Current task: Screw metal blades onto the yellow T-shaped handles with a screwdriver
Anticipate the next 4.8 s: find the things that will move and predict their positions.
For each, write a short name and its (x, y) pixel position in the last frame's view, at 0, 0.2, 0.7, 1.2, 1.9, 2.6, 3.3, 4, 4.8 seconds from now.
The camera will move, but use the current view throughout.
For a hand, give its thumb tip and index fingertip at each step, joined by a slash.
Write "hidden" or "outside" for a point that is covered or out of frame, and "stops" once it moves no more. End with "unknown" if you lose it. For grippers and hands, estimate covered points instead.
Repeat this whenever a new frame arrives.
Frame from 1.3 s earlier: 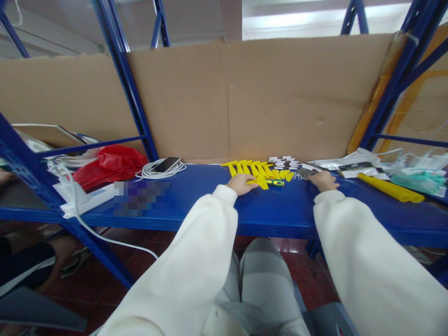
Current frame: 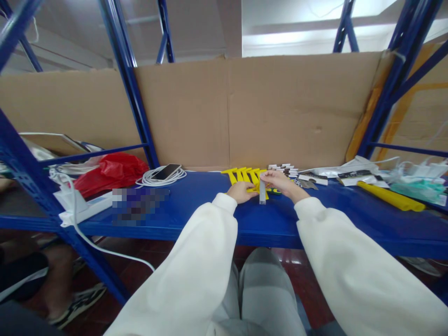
metal blade: (262, 189) (263, 191) (264, 192) (264, 192) (263, 177) (252, 180) (256, 180) (257, 183) (254, 187)
left hand: (257, 193)/(256, 187) (257, 193)/(256, 188) (260, 193)/(255, 189) (259, 192)/(255, 189) (253, 187)/(248, 187) (250, 182)/(245, 186) (250, 181)/(246, 186) (255, 182)/(244, 190) (254, 185)/(243, 192)
right hand: (254, 175)/(262, 177) (255, 179)/(261, 181) (256, 180)/(262, 180) (256, 178)/(261, 179) (272, 170)/(275, 167) (257, 187)/(262, 189) (252, 185)/(263, 190) (252, 190)/(263, 194) (273, 174)/(271, 178)

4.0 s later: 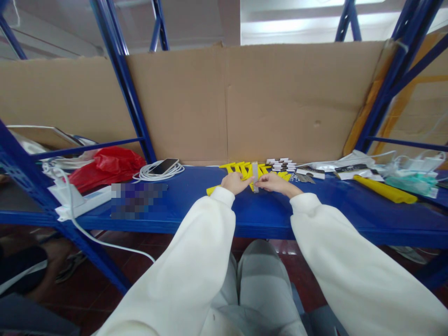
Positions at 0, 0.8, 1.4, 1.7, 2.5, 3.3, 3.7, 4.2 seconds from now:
right hand: (250, 185)/(261, 188) (271, 169)/(269, 172) (281, 178)/(281, 176) (280, 179)/(287, 175) (285, 178)/(282, 175) (285, 176)/(286, 174) (287, 169)/(287, 169) (287, 165)/(286, 162)

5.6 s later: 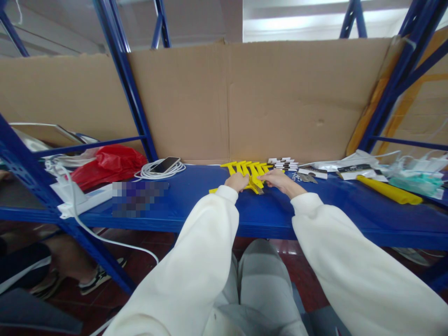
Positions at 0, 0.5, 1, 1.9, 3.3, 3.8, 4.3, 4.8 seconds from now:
yellow T-shaped handle: (251, 185) (250, 185) (251, 184) (252, 183) (253, 183) (256, 182) (258, 184) (260, 186)
metal blade: (260, 189) hidden hidden hidden hidden hidden (265, 181) (267, 184)
yellow plastic clamp plate: (257, 181) (256, 185) (256, 186) (256, 185) (257, 183) (260, 183) (262, 184) (264, 187)
left hand: (248, 174)/(244, 185) (248, 174)/(244, 184) (250, 174)/(246, 187) (252, 176)/(245, 184) (252, 176)/(247, 183) (253, 183)/(259, 176) (254, 184)/(260, 179) (255, 187)/(262, 182)
right hand: (251, 178)/(266, 179) (249, 180)/(262, 182) (252, 182)/(261, 181) (249, 185)/(257, 183) (252, 182)/(260, 183) (255, 180)/(262, 179) (301, 178)/(296, 174) (294, 180)/(291, 181)

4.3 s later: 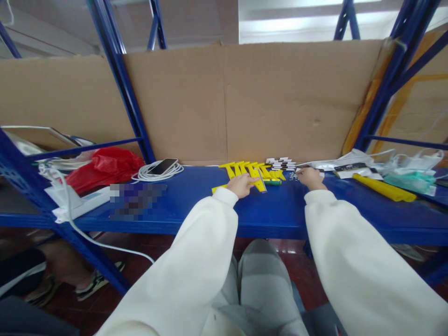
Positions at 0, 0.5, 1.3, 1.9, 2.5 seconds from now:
metal blade: (263, 181) (265, 184) (267, 189) stops
left hand: (252, 184)/(258, 179) (254, 187)/(260, 182) (257, 189)/(262, 186) stops
right hand: (298, 177)/(294, 173) (292, 179)/(289, 180) (262, 177)/(264, 178) (262, 177)/(263, 180) (261, 177)/(262, 174)

